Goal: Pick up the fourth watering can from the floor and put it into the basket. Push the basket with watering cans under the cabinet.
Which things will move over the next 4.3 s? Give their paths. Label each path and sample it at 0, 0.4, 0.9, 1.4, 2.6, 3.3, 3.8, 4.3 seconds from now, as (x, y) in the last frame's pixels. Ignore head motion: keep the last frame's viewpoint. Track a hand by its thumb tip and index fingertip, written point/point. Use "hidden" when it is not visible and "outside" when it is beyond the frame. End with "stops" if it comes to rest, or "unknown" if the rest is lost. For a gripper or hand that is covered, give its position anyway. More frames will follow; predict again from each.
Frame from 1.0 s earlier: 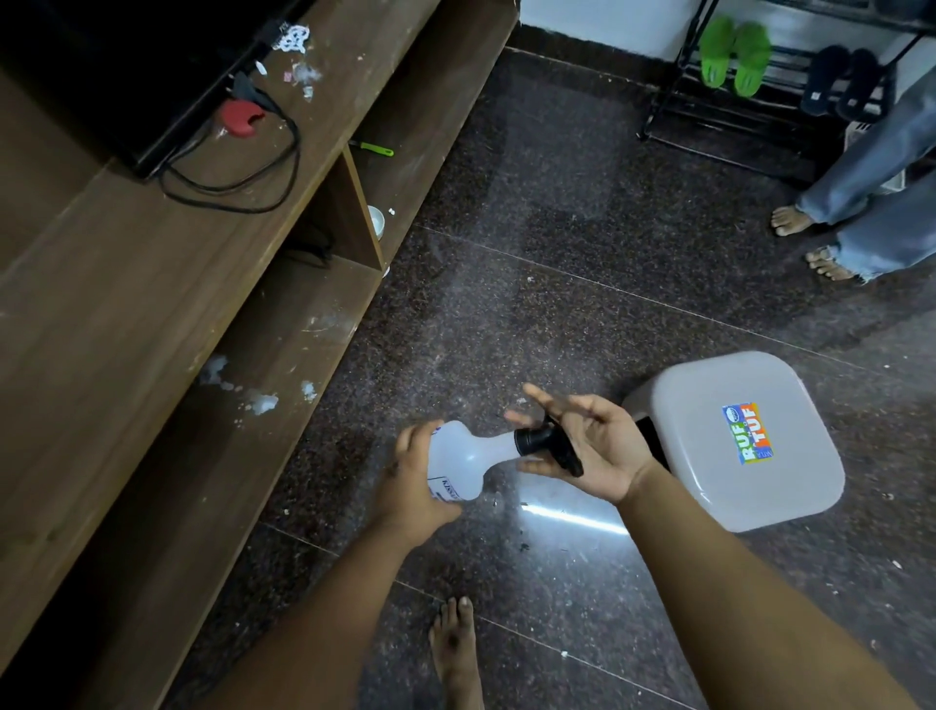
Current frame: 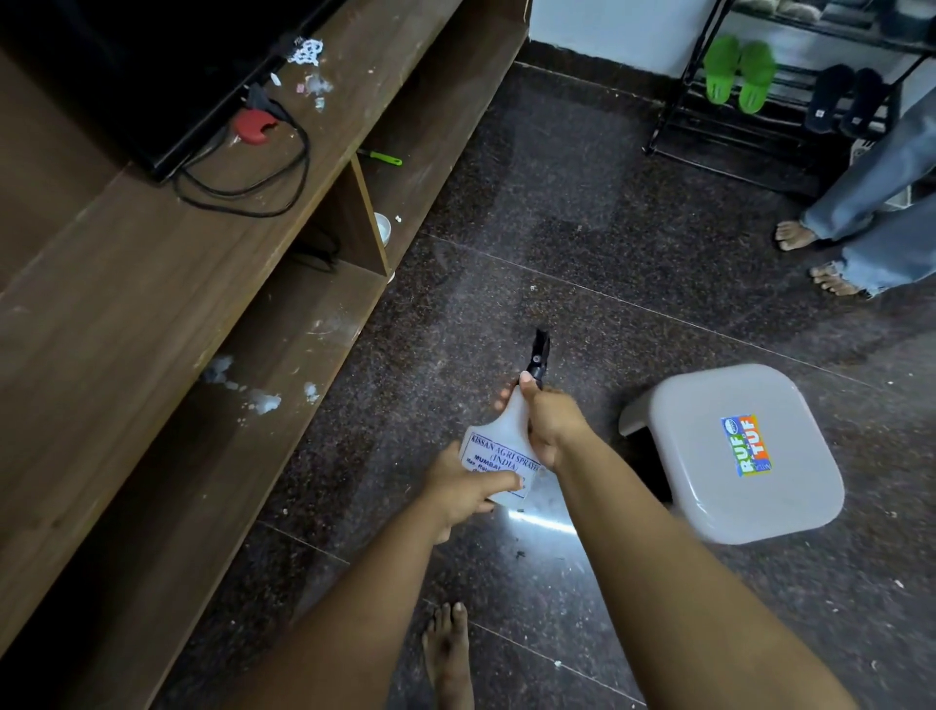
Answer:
white spray bottle with black trigger: (505, 439) (515, 431) (440, 455) outside outside outside outside outside
left hand: (520, 480)/(505, 458) (515, 455)/(514, 451) (385, 465)/(430, 464) unknown
right hand: (517, 375)/(506, 391) (536, 354)/(521, 369) (464, 404)/(458, 401) unknown

